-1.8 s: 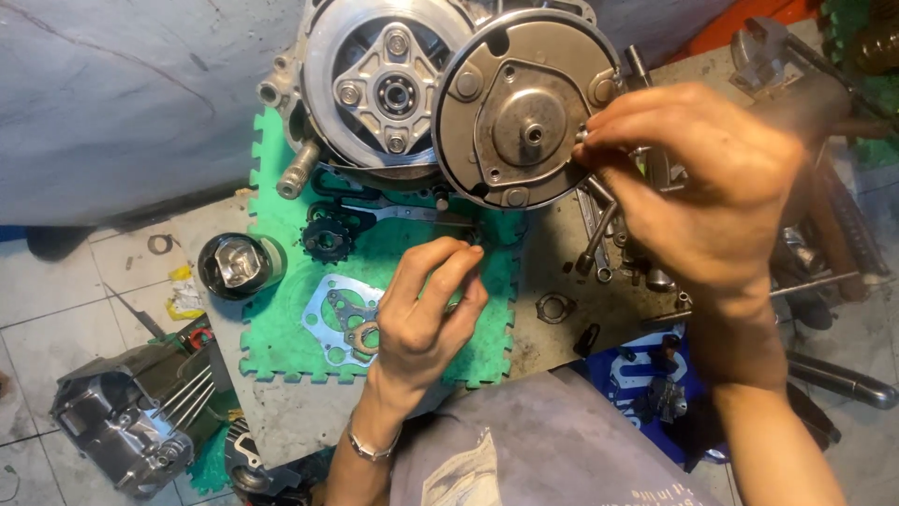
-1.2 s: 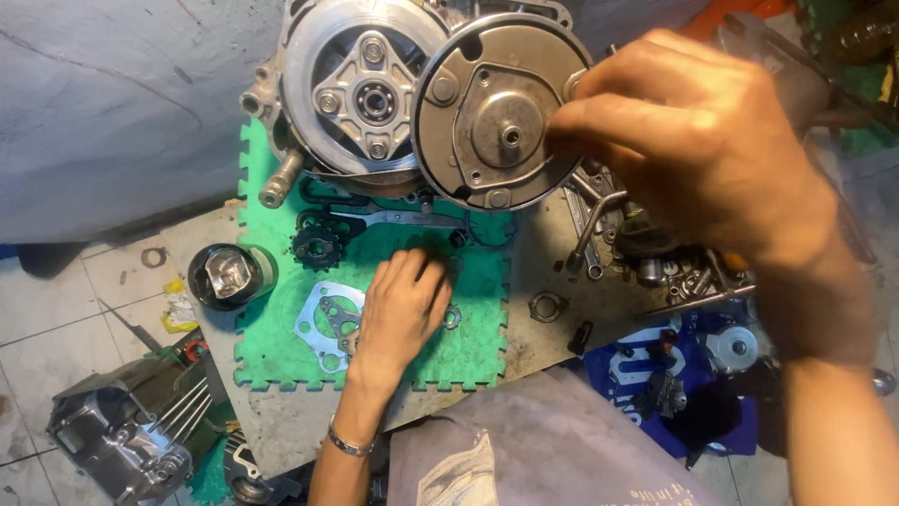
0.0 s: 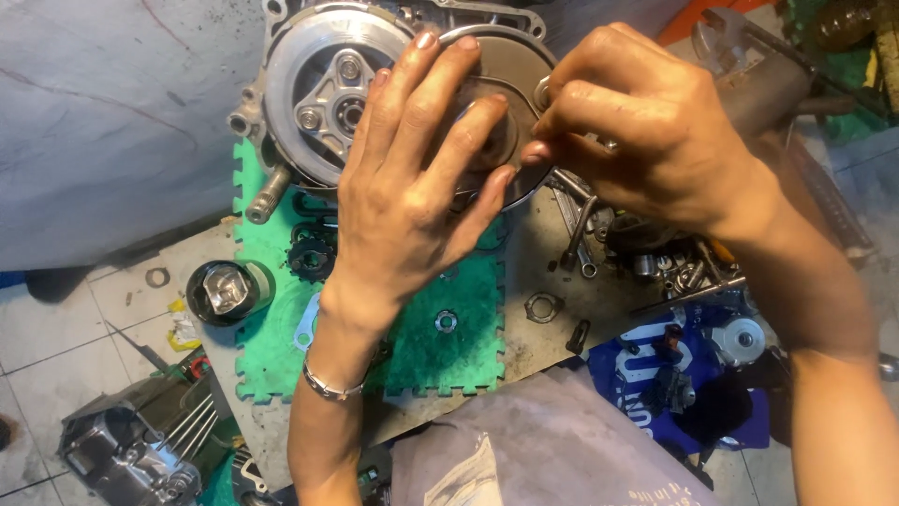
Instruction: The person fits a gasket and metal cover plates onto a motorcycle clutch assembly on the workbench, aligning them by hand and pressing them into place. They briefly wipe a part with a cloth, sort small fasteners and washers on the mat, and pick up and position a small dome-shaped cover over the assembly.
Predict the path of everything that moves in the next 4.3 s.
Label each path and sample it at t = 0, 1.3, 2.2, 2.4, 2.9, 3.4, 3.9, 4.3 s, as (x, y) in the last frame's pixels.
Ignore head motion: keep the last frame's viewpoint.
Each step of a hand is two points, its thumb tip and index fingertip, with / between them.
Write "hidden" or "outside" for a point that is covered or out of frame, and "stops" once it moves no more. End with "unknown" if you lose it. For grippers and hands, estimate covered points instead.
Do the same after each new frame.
left hand: (509, 164)/(497, 100) (484, 168)/(504, 82) (486, 172)/(504, 85) (505, 180)/(485, 57) (500, 180)/(481, 67) (499, 184)/(482, 81) (502, 183)/(483, 70) (498, 182)/(480, 73)
right hand: (530, 150)/(553, 123) (534, 142)/(541, 111) (558, 141)/(532, 120) (554, 130)/(539, 112) (564, 137)/(537, 109) (550, 131)/(541, 111) (529, 143)/(552, 130) (538, 137)/(554, 129)

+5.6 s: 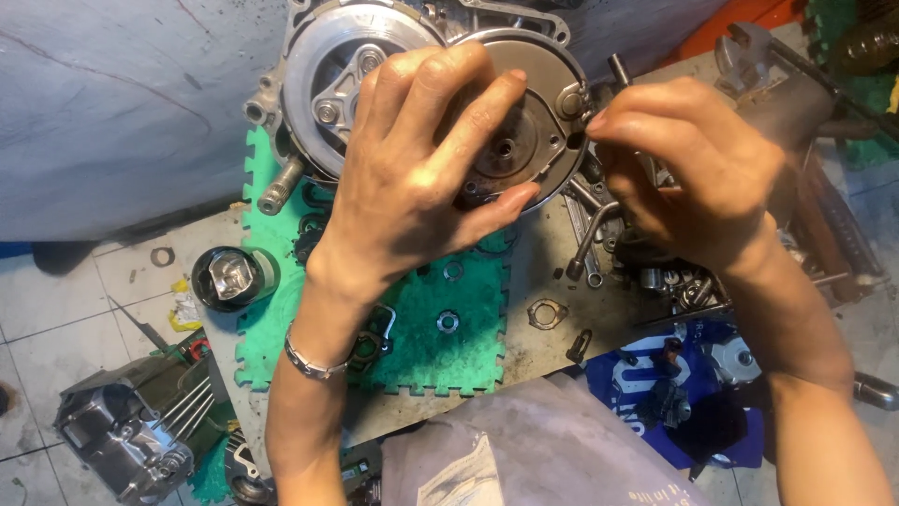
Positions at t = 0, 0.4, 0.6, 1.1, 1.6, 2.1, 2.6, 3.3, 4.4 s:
three-cornered domed metal cover with gasket: (506, 141) (503, 141) (506, 141) (504, 139) (505, 142) (499, 145) (501, 148) (503, 144) (403, 203)
small silver screw: (589, 118) (555, 139) (555, 138) hidden hidden hidden hidden hidden hidden
left hand: (514, 189)/(509, 79) (520, 191)/(518, 80) (516, 186)/(520, 79) (520, 191)/(520, 75) (526, 210)/(469, 54) (508, 200)/(445, 121) (506, 206)/(455, 115) (524, 185)/(445, 104) (331, 237)/(411, 201)
right hand: (609, 140)/(614, 113) (570, 152)/(574, 134) (570, 148)/(579, 138) (563, 147)/(554, 115) (573, 141)/(565, 128) (552, 141)/(556, 124) (599, 108)/(578, 96) (579, 182)/(582, 132) (521, 106)/(540, 81)

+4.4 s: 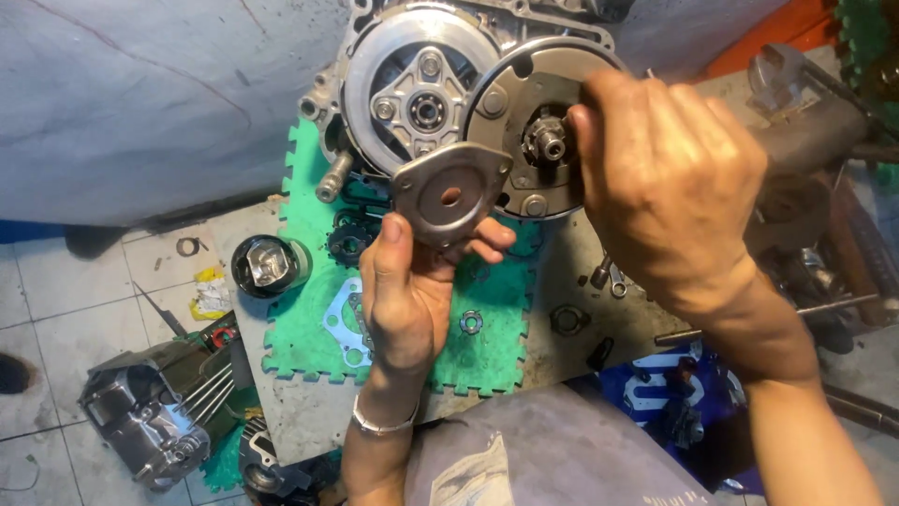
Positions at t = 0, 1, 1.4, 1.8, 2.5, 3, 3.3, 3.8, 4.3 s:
three-cornered domed metal cover with gasket: (449, 194) (507, 227) (509, 258) (512, 253) (470, 235) (508, 226) (520, 231) (550, 245) (567, 197)
small silver screw: hidden hidden hidden hidden (573, 246) (557, 232) (554, 244) (588, 216) (622, 188)
left hand: (381, 222)/(456, 192) (449, 267)/(485, 202) (447, 259)/(505, 226) (462, 258)/(507, 198) (535, 270)/(453, 213) (521, 241)/(504, 239) (522, 239)/(517, 253) (547, 261)/(540, 279) (515, 246)/(486, 211)
right hand: (574, 106)/(596, 82) (516, 294)/(514, 269) (564, 222)/(569, 203) (570, 211)/(578, 202) (570, 241)/(574, 205) (563, 238)/(575, 225) (562, 242)/(576, 221) (583, 252)/(585, 225) (625, 186)/(643, 160)

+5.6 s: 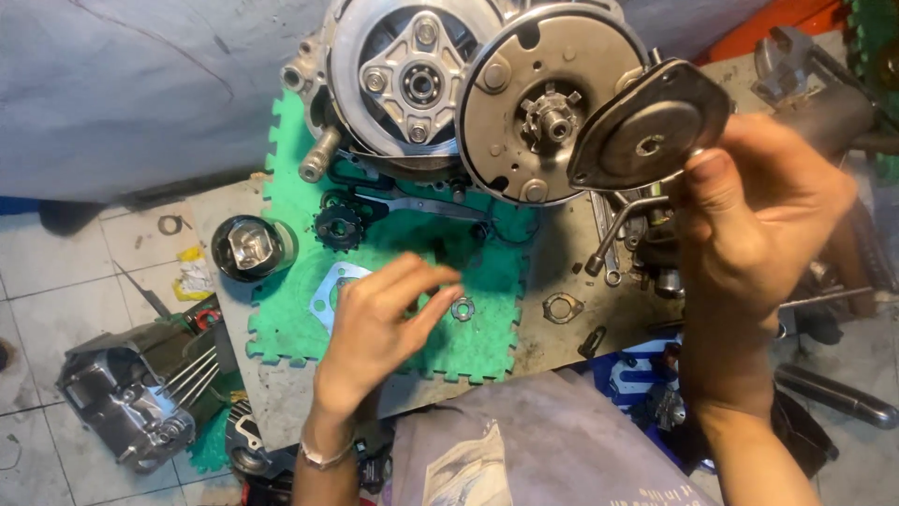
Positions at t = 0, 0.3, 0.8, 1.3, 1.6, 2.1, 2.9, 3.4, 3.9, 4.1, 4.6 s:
three-cornered domed metal cover with gasket: (649, 131) (621, 141) (593, 148) (564, 166) (566, 180) (553, 203) (584, 245) (570, 230) (536, 311) (537, 285) (599, 169)
small silver screw: (697, 155) (671, 161) (645, 169) hidden hidden hidden hidden hidden hidden hidden hidden
small silver screw: hidden hidden (462, 277) (535, 151) (537, 162) (523, 185) hidden hidden hidden hidden hidden
left hand: (456, 286)/(448, 273) (432, 282)/(423, 267) (457, 282)/(446, 269) (538, 160)/(517, 139) (534, 167)/(506, 141) (529, 205)/(530, 152) (543, 291)/(537, 274) (524, 270)/(534, 257) (506, 335)/(499, 328) (510, 303)/(502, 262) (537, 194)/(527, 170)
right hand: (695, 156)/(688, 133) (669, 160)/(665, 145) (650, 168)/(658, 144) (605, 187)/(624, 162) (608, 193)/(623, 168) (594, 202)/(609, 181) (644, 254)/(651, 255) (626, 241)/(629, 254) (567, 309)/(572, 291) (563, 290)/(570, 269) (668, 143)/(685, 123)

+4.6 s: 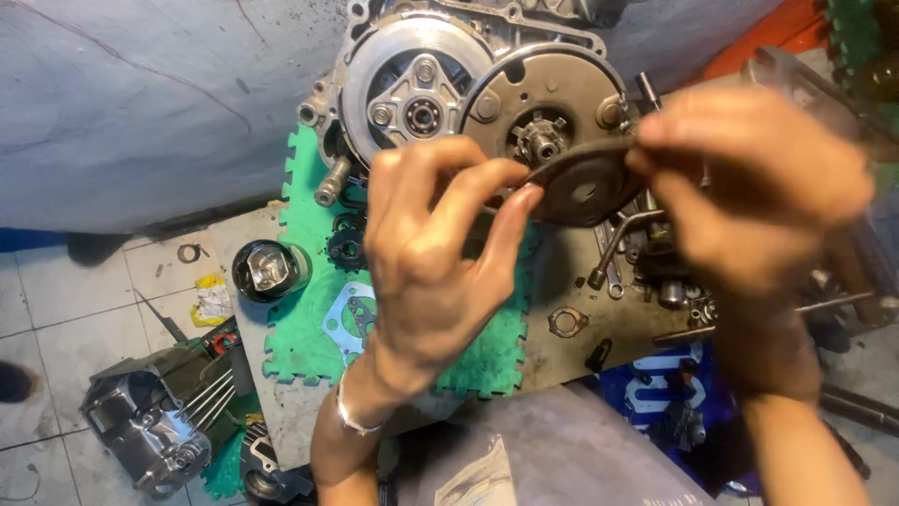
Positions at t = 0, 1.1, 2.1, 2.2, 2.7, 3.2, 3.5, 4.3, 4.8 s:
three-cornered domed metal cover with gasket: (586, 184) (554, 157) (561, 144) stops
left hand: (532, 208)/(520, 186) (543, 116)/(509, 70) (551, 108)/(547, 82) (554, 108)/(542, 84) (543, 137)/(535, 89) (547, 127)/(511, 110) (539, 121)/(523, 103) (554, 128)/(540, 117) (537, 133)/(527, 129)
right hand: (649, 161)/(661, 143) (606, 176)/(620, 155) (600, 164)/(611, 145) (595, 166)/(609, 145) (598, 165)/(605, 139) (588, 166)/(607, 143) (594, 166)/(607, 148) (594, 172)/(609, 154) (605, 145)/(617, 132)

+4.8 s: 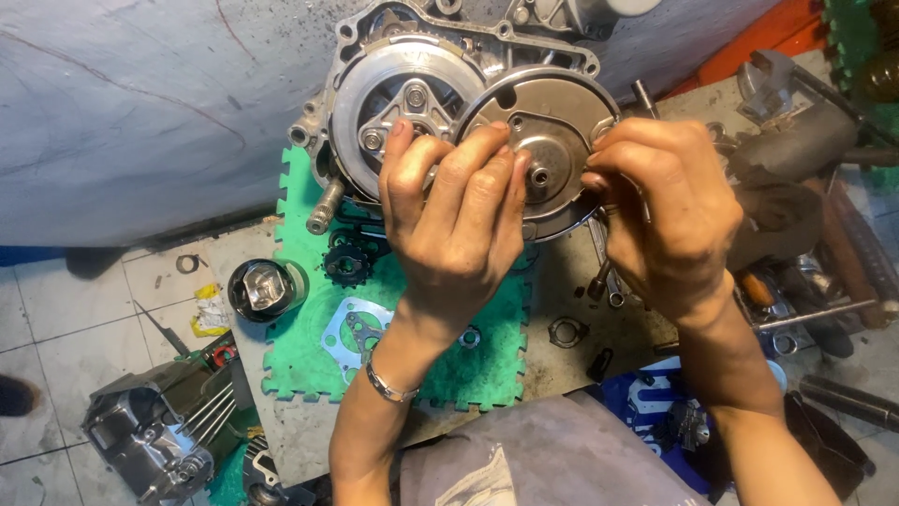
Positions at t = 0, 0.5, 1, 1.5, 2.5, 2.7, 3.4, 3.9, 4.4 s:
small silver screw: hidden (626, 152) (591, 177) hidden hidden hidden hidden hidden hidden
left hand: (520, 156)/(509, 154) (522, 154)/(508, 145) (524, 153)/(512, 146) (522, 158)/(510, 151) (515, 161)/(503, 153) (513, 165)/(505, 153) (493, 159)/(468, 151) (489, 162)/(464, 153) (490, 164)/(465, 158)
right hand: (590, 165)/(601, 155) (629, 156)/(651, 148) (595, 188)/(616, 169) (598, 187)/(583, 166) (555, 142)/(559, 123) (542, 129)/(534, 109) (539, 143)/(508, 110) (542, 142)/(513, 111) (537, 150)/(517, 126)

